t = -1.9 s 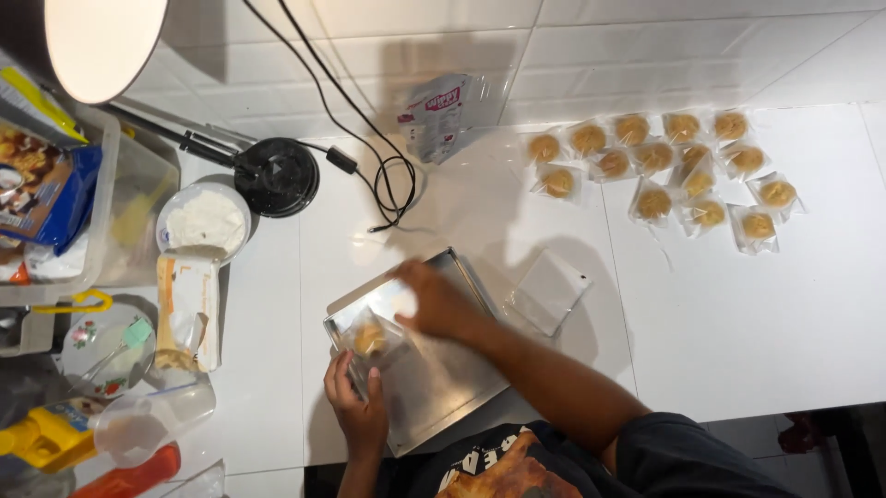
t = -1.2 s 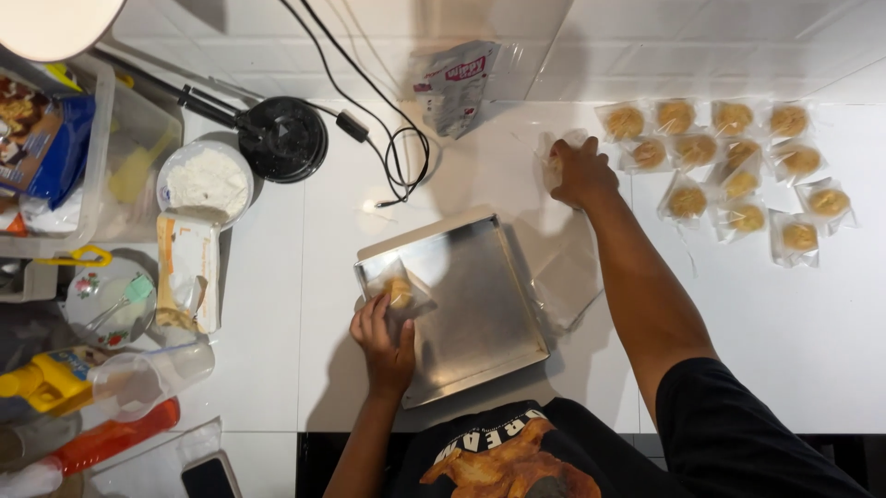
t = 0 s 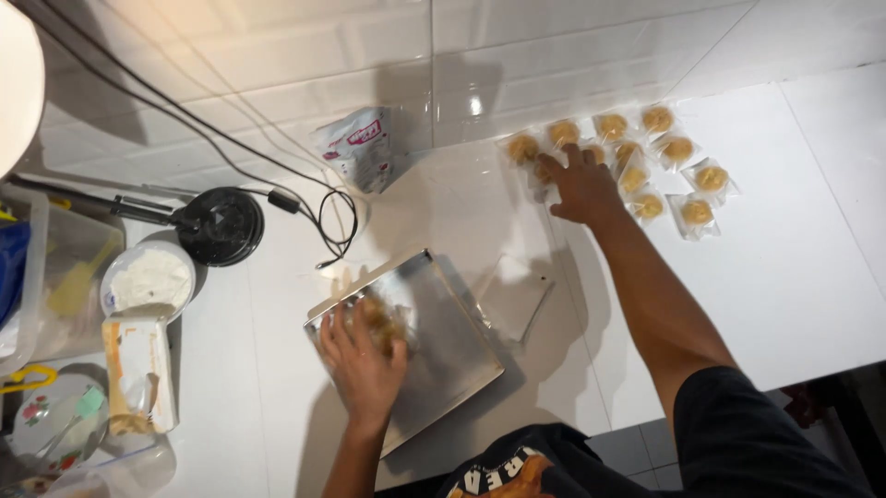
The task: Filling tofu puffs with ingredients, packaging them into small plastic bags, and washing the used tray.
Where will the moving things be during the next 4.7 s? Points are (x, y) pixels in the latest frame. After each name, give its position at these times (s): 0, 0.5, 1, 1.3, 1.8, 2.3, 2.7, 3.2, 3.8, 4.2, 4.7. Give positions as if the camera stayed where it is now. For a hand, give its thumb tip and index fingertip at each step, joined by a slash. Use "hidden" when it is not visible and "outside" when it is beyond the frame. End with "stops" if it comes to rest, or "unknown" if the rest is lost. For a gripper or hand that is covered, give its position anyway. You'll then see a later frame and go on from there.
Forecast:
pair of bagged tofu puffs: (533, 158) (534, 152) (536, 186) (531, 248) (385, 348) (419, 321) (445, 333) (450, 342) stops
pair of bagged tofu puffs: (570, 141) (577, 138) (581, 147) (579, 165) (410, 275) (420, 283) stops
pair of bagged tofu puffs: (619, 140) (619, 140) (619, 140) (619, 140) (619, 140) (619, 140) (619, 140) (619, 140) (600, 128) (616, 125) (406, 362)
pair of bagged tofu puffs: (666, 134) (666, 134) (666, 134) (666, 134) (666, 134) (666, 134) (666, 134) (658, 119) (668, 130) (703, 132) (483, 314)
left hand: (398, 337)/(365, 299) (565, 190)/(558, 140) (558, 208)/(552, 178) (553, 260)/(531, 231) (407, 365)/(382, 324) (445, 340)/(425, 294) (480, 358)/(460, 320) (629, 220)/(601, 167) (634, 148)/(627, 129) (653, 135)/(636, 109) (439, 382)/(421, 364)
right hand: (548, 213)/(536, 156) (575, 187)/(561, 138) (576, 173)/(574, 146) (569, 183)/(555, 157) (420, 318)/(392, 279) (647, 301)/(661, 254) (659, 213)/(680, 178) (654, 163)/(639, 104) (669, 151)/(662, 123) (691, 149)/(688, 120) (495, 344)/(462, 309)

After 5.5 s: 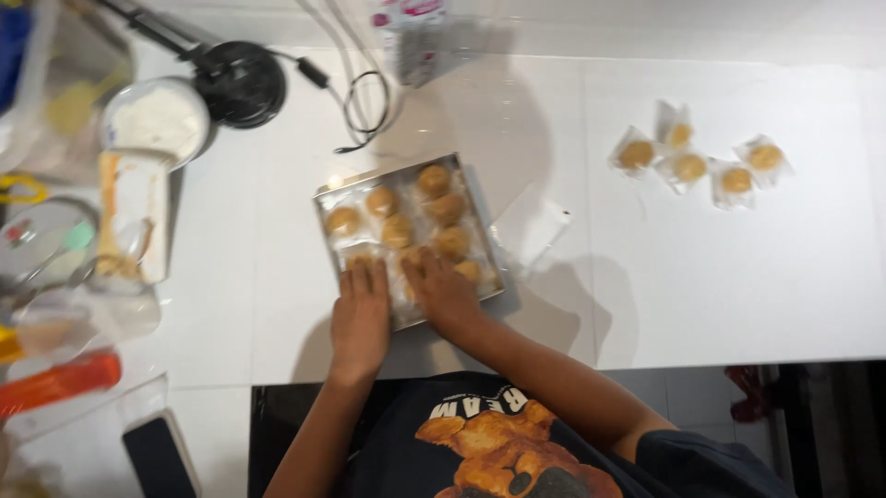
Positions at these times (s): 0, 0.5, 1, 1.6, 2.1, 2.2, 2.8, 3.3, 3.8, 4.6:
square metal tray: (407, 243) (407, 243) (407, 243) (407, 243) (407, 243) (407, 243) (407, 243) (407, 243) (407, 243) (421, 296)
pair of bagged tofu puffs: (361, 268) (369, 295) stops
bagged tofu puff: (634, 154) (634, 154) (614, 182) (365, 243) (362, 241) (361, 247) (383, 259) stops
pair of bagged tofu puffs: (682, 152) (682, 152) (676, 192) (456, 237) (417, 232) (427, 234) stops
pair of bagged tofu puffs: (750, 169) (750, 169) (750, 169) (750, 169) (750, 169) (750, 169) (758, 176) (726, 205) (448, 275) (450, 311)
left hand: (377, 295)/(378, 261) (611, 224)/(613, 165) (630, 189)/(634, 177) (397, 255)/(381, 238) (393, 245)/(371, 216) (385, 253)/(364, 219) (345, 326)/(315, 302) (318, 385)/(281, 368) (322, 376)/(291, 355) (352, 344)/(346, 349)
right hand: (423, 291)/(408, 262) (675, 196)/(685, 116) (675, 210)/(674, 184) (465, 265)/(454, 224) (419, 260)/(407, 205) (454, 256)/(451, 197) (715, 198)/(762, 141) (716, 216)/(725, 196) (459, 306)/(434, 273) (519, 338)/(531, 340)

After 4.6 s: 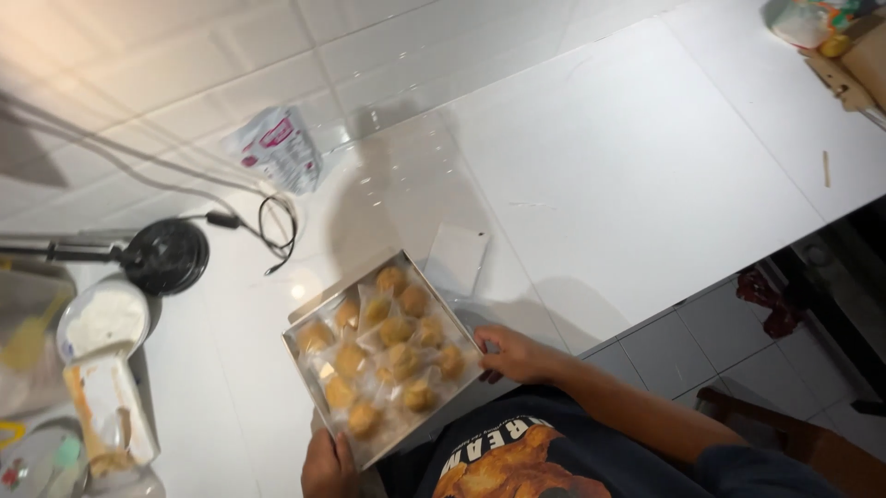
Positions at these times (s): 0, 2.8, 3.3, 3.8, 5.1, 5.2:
right hand: (478, 358)/(487, 355) outside unknown

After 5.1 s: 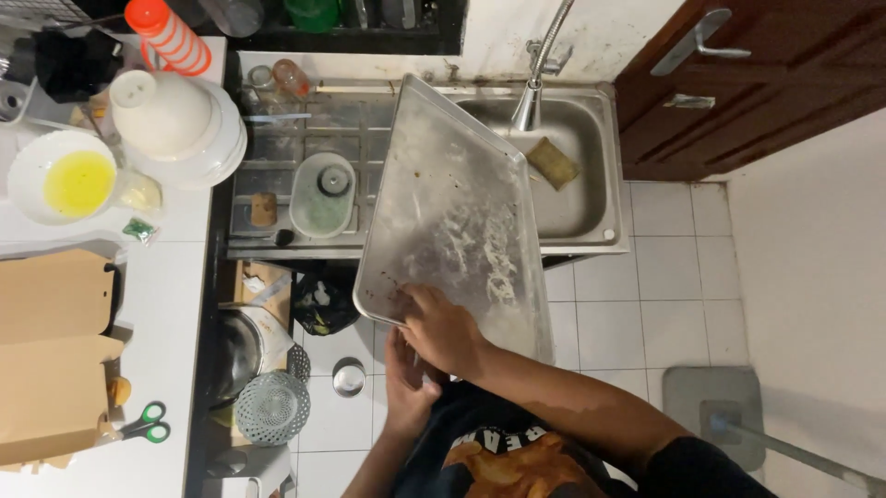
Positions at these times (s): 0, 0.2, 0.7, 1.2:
large metal baking tray: (457, 228) (443, 220) (427, 251) (452, 232)
left hand: (441, 389)/(408, 320) (466, 386)/(422, 343) (434, 358)/(438, 371) (479, 325)/(464, 313)
right hand: (398, 330)/(412, 324) (376, 329)/(385, 323) (567, 164)/(562, 140) (535, 146)/(542, 148)

